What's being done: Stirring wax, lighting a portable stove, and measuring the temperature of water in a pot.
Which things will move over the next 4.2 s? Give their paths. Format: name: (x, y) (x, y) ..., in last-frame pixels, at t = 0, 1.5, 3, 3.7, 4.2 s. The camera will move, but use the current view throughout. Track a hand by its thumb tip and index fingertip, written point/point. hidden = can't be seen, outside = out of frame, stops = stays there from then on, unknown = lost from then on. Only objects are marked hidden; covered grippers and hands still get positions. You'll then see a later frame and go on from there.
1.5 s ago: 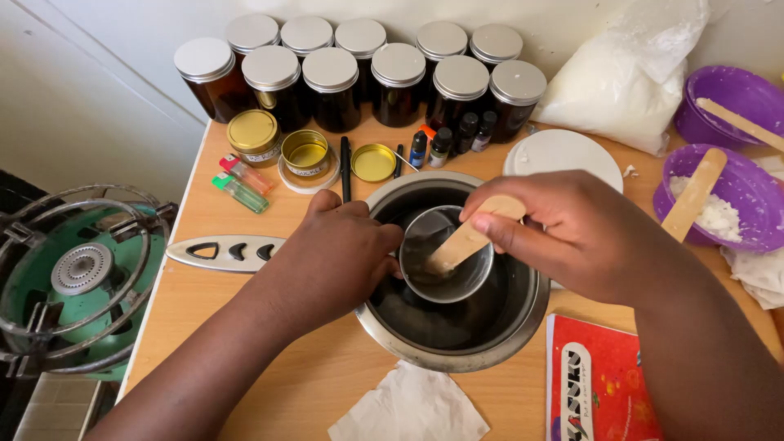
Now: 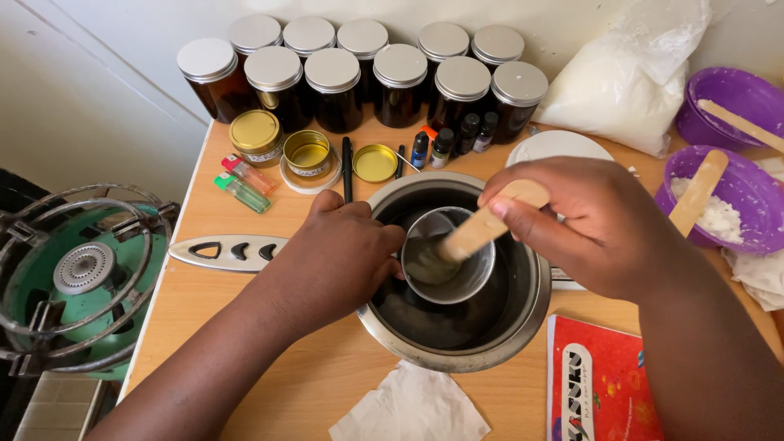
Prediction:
wooden stirring stick: (492, 220) (474, 238) (471, 227) (484, 234) (470, 230)
right hand: (500, 203)/(488, 209) (481, 229)/(464, 222) (485, 231)/(462, 216) (487, 221)/(474, 216) (483, 227)/(462, 216)

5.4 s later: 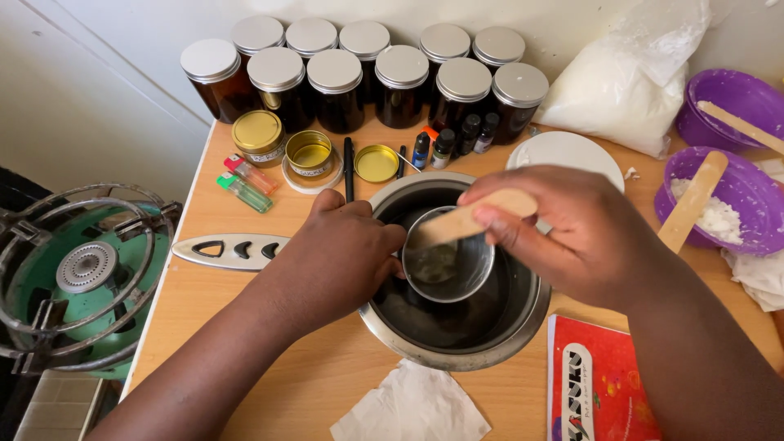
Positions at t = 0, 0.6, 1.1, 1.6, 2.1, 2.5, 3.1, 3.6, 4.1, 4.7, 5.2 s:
wooden stirring stick: (475, 218) (474, 246) (476, 237) (475, 219) (489, 215) (476, 246) (471, 243) (475, 216) (497, 217) (515, 211) (484, 217)
right hand: (484, 221)/(469, 200) (476, 242)/(461, 230) (484, 240)/(466, 230) (485, 215)/(471, 207) (486, 206)/(480, 204) (481, 237)/(465, 225) (473, 237)/(461, 226) (486, 216)/(472, 202) (496, 199)/(492, 202) (521, 189)/(509, 187) (492, 212)/(483, 199)

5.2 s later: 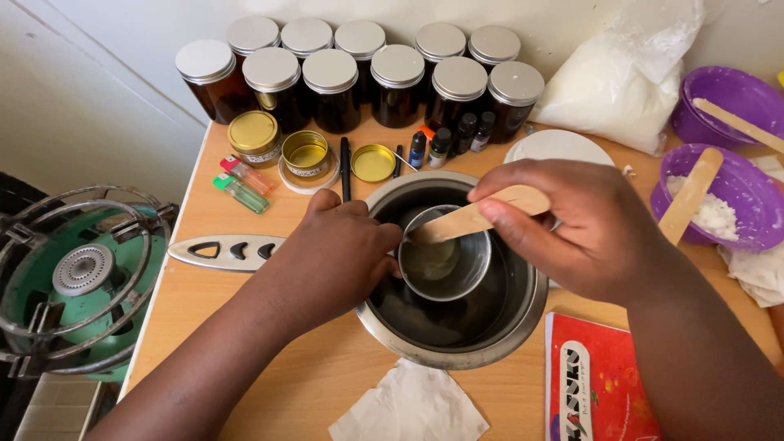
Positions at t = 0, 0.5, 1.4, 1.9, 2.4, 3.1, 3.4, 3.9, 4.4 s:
wooden stirring stick: (480, 216) (483, 231) (490, 222) (472, 246) (497, 211) (482, 220) (475, 236) (478, 213) (492, 203)
right hand: (488, 210)/(479, 197) (484, 222)/(475, 220) (487, 213)/(481, 212) (477, 242)/(465, 232) (508, 203)/(495, 195) (490, 217)/(471, 211) (483, 235)/(466, 227) (487, 206)/(476, 201) (497, 190)/(490, 190)

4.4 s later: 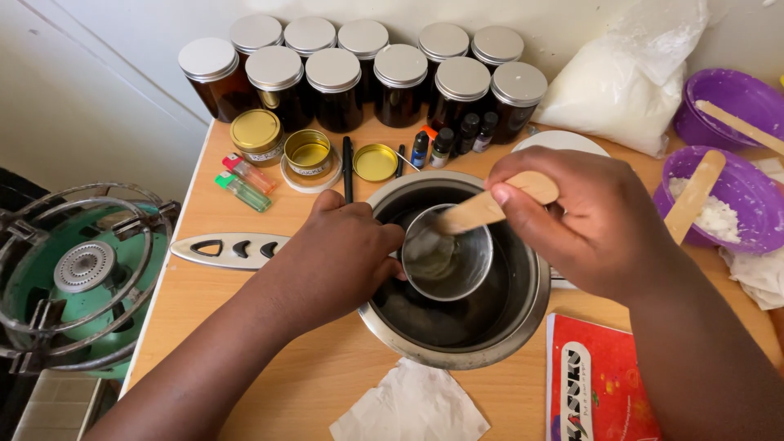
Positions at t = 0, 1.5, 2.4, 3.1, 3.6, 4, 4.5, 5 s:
wooden stirring stick: (496, 203) (489, 243) (474, 246) (484, 249) (487, 228) (477, 239) (488, 220) (536, 201)
right hand: (501, 190)/(494, 190) (485, 234)/(476, 232) (481, 245)/(458, 232) (484, 239)/(472, 234) (490, 220)/(480, 210) (483, 241)/(464, 230) (495, 213)/(482, 203) (564, 172)/(541, 178)

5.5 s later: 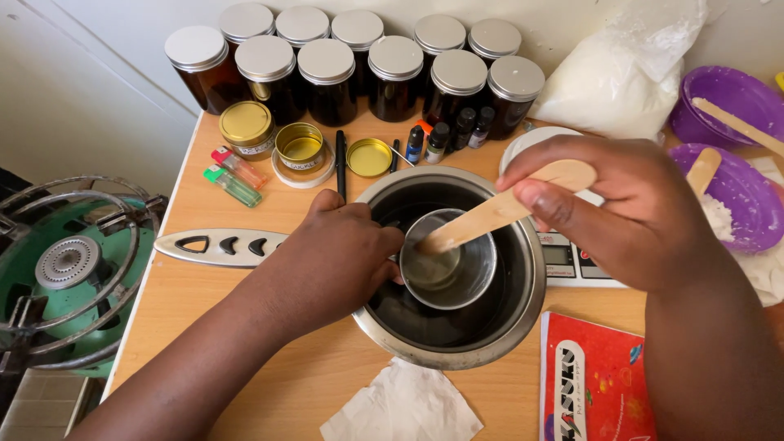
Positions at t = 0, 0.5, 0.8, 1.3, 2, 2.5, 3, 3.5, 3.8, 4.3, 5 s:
wooden stirring stick: (506, 207) (618, 151) (534, 206) (634, 172) (554, 188) (558, 207) (610, 200) (686, 163) (696, 157) (662, 165) (662, 165)
small steel mug: (447, 258) (446, 254) (447, 255) (448, 244) (462, 219) (462, 214) (475, 198) (590, 147) (602, 148) (589, 149) (589, 149)
left hand: (392, 270)/(382, 268) (392, 265)/(380, 265) (394, 267)/(381, 268) (401, 266)/(383, 265) (417, 254)/(395, 268) (415, 251)/(393, 264) (388, 241)/(367, 148) (250, 224)/(204, 147) (198, 254)/(139, 208) (68, 268)/(81, 242) (199, 337)/(229, 386)
right hand: (528, 189)/(509, 183) (660, 102)/(635, 114) (562, 225)/(570, 213) (689, 121)/(706, 129) (500, 306)/(450, 154) (482, 288)/(462, 149) (492, 259)/(486, 137) (597, 176)/(637, 94) (602, 151)/(647, 118) (624, 163)/(747, 93) (535, 346)/(522, 344)

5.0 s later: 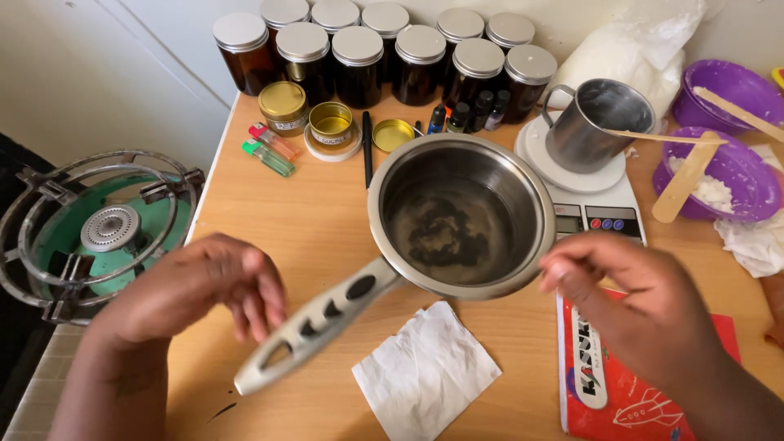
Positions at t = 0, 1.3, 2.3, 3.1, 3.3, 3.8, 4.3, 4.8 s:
steel saucepan with long handle: (461, 217) (435, 225) stops
green lighter: (268, 158) (268, 158) hidden (94, 176) (84, 175) hidden hidden hidden
left hand: (261, 259)/(280, 312) (230, 209)/(243, 223) (64, 321)/(52, 324) (156, 292)/(138, 318) (145, 285)/(137, 306) (149, 286)/(134, 302) (143, 292)/(141, 309) (142, 298)/(135, 302)
right hand: (556, 272)/(544, 273) (451, 274)/(456, 234) (256, 175)/(251, 155) (122, 202)/(114, 193) (53, 177)/(109, 214) (71, 187)/(118, 212) (108, 195)/(126, 214) (103, 205)/(125, 214)

